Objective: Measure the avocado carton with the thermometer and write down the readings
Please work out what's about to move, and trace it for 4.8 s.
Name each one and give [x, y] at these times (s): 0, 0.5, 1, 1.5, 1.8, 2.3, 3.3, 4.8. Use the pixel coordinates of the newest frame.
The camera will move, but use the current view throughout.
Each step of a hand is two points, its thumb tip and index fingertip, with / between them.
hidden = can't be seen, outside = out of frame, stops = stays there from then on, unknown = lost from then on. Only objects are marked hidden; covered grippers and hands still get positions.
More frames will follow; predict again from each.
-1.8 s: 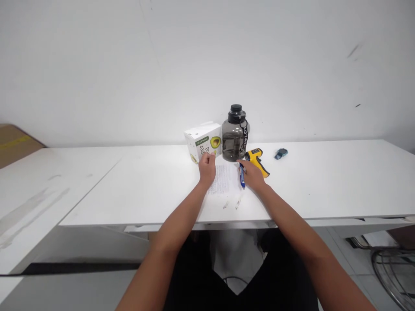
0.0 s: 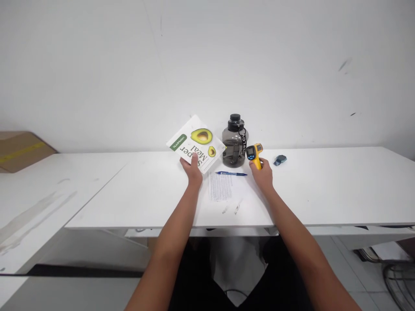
white avocado carton: [196, 145] [213, 149] [215, 149] [217, 151] [217, 151] [217, 151] [219, 151] [196, 148]
yellow infrared thermometer: [254, 155] [248, 157] [239, 163] [239, 164] [240, 165] [240, 164] [241, 163] [261, 150]
left hand: [194, 152]/[187, 152] [208, 157]/[201, 148] [211, 159]/[198, 144] [212, 160]/[200, 144] [212, 160]/[200, 144] [212, 160]/[200, 144] [213, 161]/[201, 145] [205, 157]/[183, 154]
right hand: [251, 161]/[258, 159] [245, 171]/[246, 168] [241, 178]/[242, 175] [242, 179]/[239, 164] [243, 179]/[240, 163] [243, 178]/[242, 162] [243, 179]/[240, 164] [252, 162]/[265, 151]

